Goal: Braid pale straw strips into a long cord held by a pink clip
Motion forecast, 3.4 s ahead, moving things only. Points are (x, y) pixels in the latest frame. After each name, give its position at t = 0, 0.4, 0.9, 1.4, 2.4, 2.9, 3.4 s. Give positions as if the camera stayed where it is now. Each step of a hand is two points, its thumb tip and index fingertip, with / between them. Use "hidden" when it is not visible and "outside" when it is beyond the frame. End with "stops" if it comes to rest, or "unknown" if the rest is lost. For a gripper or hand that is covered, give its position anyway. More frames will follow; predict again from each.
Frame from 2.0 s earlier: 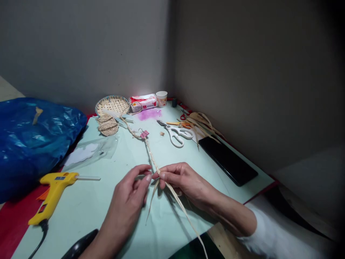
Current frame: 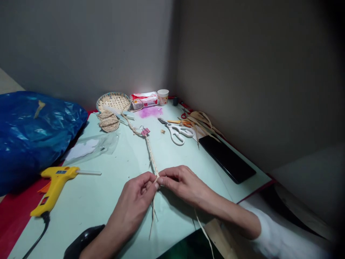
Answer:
left hand: (162, 180)/(158, 190) (160, 184)/(161, 198) (161, 199)/(166, 209) (162, 173)/(163, 180) (165, 176)/(160, 185) (165, 177)/(158, 186) (165, 177)/(161, 189)
right hand: (158, 180)/(158, 189) (164, 177)/(163, 192) (160, 178)/(154, 186) (165, 178)/(164, 192) (169, 180)/(170, 188) (170, 194)/(161, 197) (175, 205)/(166, 192)

